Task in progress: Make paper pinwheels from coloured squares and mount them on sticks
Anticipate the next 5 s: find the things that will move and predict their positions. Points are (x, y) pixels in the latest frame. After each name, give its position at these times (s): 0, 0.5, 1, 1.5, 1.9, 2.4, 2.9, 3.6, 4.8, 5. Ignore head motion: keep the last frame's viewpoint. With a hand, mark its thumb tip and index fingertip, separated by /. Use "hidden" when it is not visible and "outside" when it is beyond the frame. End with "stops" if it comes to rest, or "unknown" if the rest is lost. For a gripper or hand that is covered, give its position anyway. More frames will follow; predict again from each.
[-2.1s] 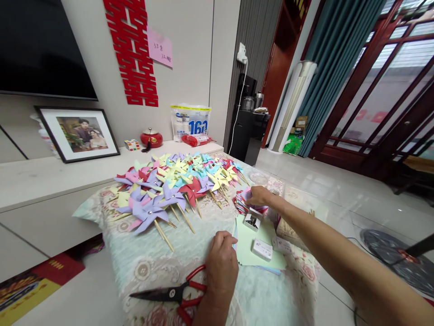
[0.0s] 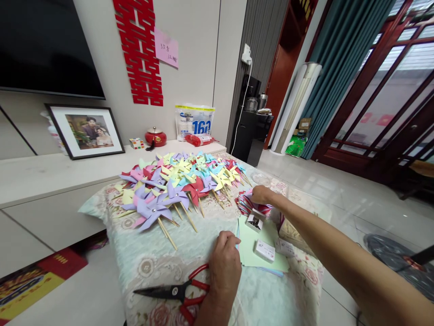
purple paper square: (257, 200) (260, 201) (269, 190) (271, 204) (249, 280) (239, 285) outside (235, 310) (235, 309) (233, 307)
left hand: (228, 248)/(241, 243) (229, 247)/(241, 243) (229, 247)/(241, 243) (230, 273)/(236, 261) (216, 312)/(224, 281) (201, 308)/(202, 275) outside (224, 319)/(224, 294) outside/(246, 325) outside

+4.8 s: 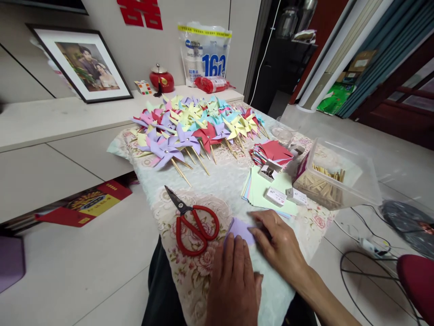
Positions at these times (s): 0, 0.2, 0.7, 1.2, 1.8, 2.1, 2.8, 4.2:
purple paper square: (241, 233) (239, 231) (242, 233) (243, 233) (241, 236) (240, 237) (247, 226) (243, 244)
left hand: (259, 266)/(249, 244) (256, 267)/(247, 245) (254, 269)/(247, 247) (251, 274)/(248, 250) (240, 276)/(234, 253) (240, 276)/(235, 253) (248, 268)/(249, 250) (230, 253)/(242, 242)
right hand: (256, 228)/(250, 215) (258, 247)/(245, 236) (271, 265)/(255, 247) (258, 272)/(247, 248) (267, 246)/(258, 233) (249, 231)/(260, 239) (263, 228)/(272, 242) (256, 238)/(243, 234)

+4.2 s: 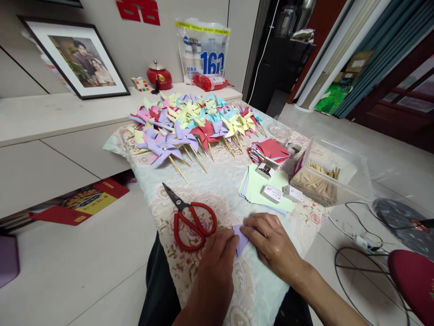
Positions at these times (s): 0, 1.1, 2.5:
purple paper square: (239, 239) (242, 236) (223, 226)
left hand: (227, 248)/(238, 238) (231, 258)/(240, 241) (216, 234)/(212, 224)
right hand: (253, 234)/(240, 230) (249, 234)/(237, 225) (240, 220)/(230, 223)

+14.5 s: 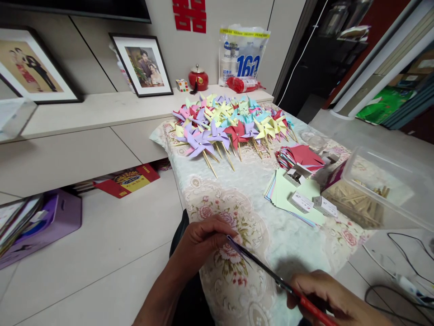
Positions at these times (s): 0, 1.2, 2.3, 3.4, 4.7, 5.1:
purple paper square: (233, 243) (226, 241) (260, 157) (265, 159) (258, 164) (256, 165)
red-handled scissors: (285, 285) (282, 256) (231, 210) stops
left hand: (232, 236)/(236, 236) (220, 233)/(223, 233) (259, 155)/(251, 151) (259, 153)/(263, 151) (261, 157)/(255, 159) (260, 156)/(254, 158)
right hand: (302, 325)/(292, 315) (288, 283)/(294, 292) (274, 152)/(267, 155) (279, 154)/(273, 151) (272, 169)/(264, 156) (269, 169)/(262, 153)

